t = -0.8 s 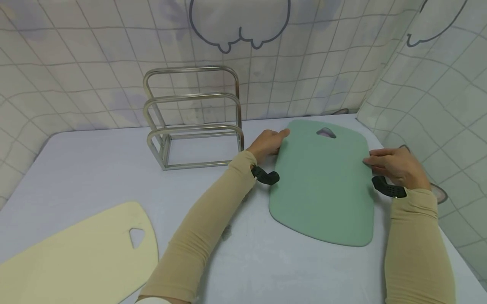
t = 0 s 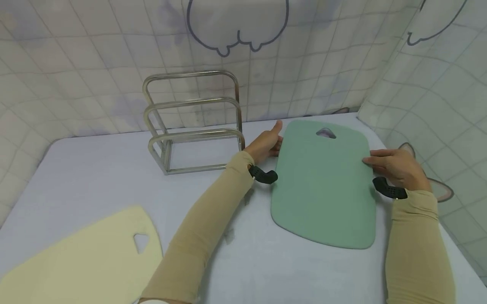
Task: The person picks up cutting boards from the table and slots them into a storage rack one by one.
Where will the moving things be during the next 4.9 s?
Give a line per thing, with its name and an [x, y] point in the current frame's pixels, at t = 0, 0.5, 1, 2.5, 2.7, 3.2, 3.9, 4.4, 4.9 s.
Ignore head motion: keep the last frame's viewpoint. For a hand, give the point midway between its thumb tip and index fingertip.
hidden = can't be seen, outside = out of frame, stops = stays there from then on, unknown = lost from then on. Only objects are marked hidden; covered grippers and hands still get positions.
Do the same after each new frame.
right hand: [362, 156] [360, 156] [358, 155] [357, 152] [357, 151] [357, 150] stops

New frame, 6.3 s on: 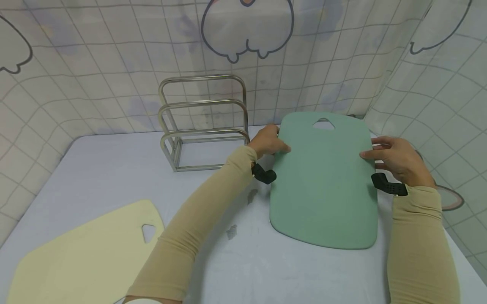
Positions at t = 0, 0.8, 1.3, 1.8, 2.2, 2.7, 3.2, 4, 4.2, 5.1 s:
green cutting board: [324, 177] [323, 173] [322, 170] [322, 166] [321, 164] [321, 161] [322, 159] [322, 155] [322, 154] [323, 147]
left hand: [283, 141] [281, 138] [279, 135] [278, 131] [274, 130] [274, 127] [275, 126] [274, 121] [274, 119] [272, 114]
right hand: [361, 146] [362, 140] [361, 138] [361, 136] [360, 133] [361, 131] [364, 129] [365, 125] [364, 124] [367, 118]

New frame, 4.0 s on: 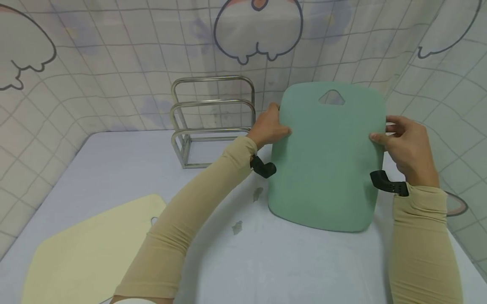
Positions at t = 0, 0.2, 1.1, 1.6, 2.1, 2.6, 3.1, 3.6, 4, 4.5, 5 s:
green cutting board: [328, 155] [328, 155] [329, 147] [330, 145] [331, 142] [332, 139] [334, 134] [334, 130] [334, 127] [333, 125] [332, 123]
left hand: [282, 121] [281, 120] [280, 114] [281, 112] [281, 111] [282, 108] [282, 104] [281, 102] [280, 100] stops
right hand: [371, 127] [370, 126] [374, 120] [376, 117] [377, 116] [380, 115] [384, 111] [385, 108] stops

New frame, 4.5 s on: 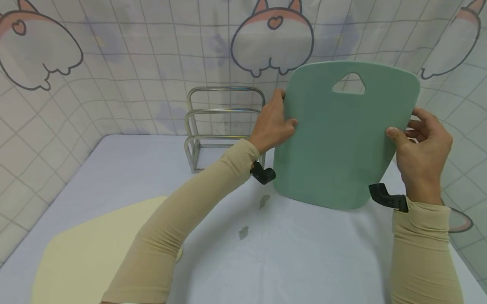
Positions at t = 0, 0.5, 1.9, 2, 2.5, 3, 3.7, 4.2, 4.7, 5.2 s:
green cutting board: [341, 136] [340, 134] [335, 128] [335, 127] [334, 121] [333, 116] [331, 110] [332, 109] [333, 106] [334, 104]
left hand: [290, 110] [288, 109] [286, 106] [286, 104] [283, 102] [282, 97] [280, 93] [282, 92] [282, 90] [282, 88]
right hand: [389, 119] [389, 119] [384, 117] [384, 116] [382, 112] [381, 104] [380, 98] [381, 97] [381, 95] [380, 93]

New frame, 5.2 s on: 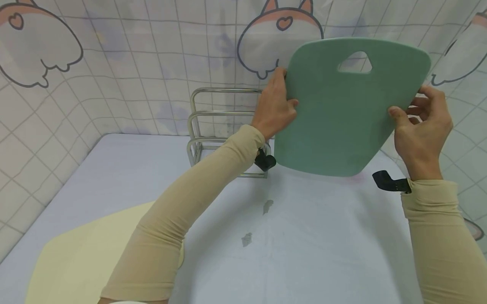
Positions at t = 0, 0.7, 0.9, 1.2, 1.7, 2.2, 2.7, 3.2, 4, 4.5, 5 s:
green cutting board: [344, 108] [345, 102] [345, 100] [344, 98] [342, 96] [340, 95] [337, 95] [334, 94] [331, 93] [327, 93] [321, 91]
left hand: [291, 91] [291, 85] [291, 84] [290, 82] [289, 81] [286, 80] [284, 80] [281, 79] [276, 79] [272, 79] [267, 78]
right hand: [393, 98] [395, 93] [396, 90] [394, 89] [391, 87] [388, 86] [385, 85] [381, 84] [375, 83] [369, 82] [363, 80]

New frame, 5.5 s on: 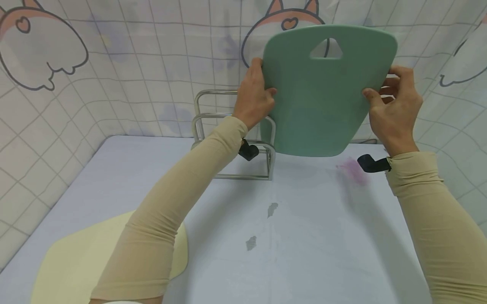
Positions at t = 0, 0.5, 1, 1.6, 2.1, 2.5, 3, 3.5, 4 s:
green cutting board: [323, 91] [320, 90] [316, 89] [312, 89] [308, 88] [303, 86] [296, 86] [291, 86] [287, 86]
left hand: [268, 79] [265, 79] [262, 78] [259, 78] [254, 77] [249, 75] [242, 75] [239, 76] [235, 75]
right hand: [366, 80] [363, 79] [359, 78] [356, 77] [351, 76] [346, 74] [338, 74] [333, 74] [328, 74]

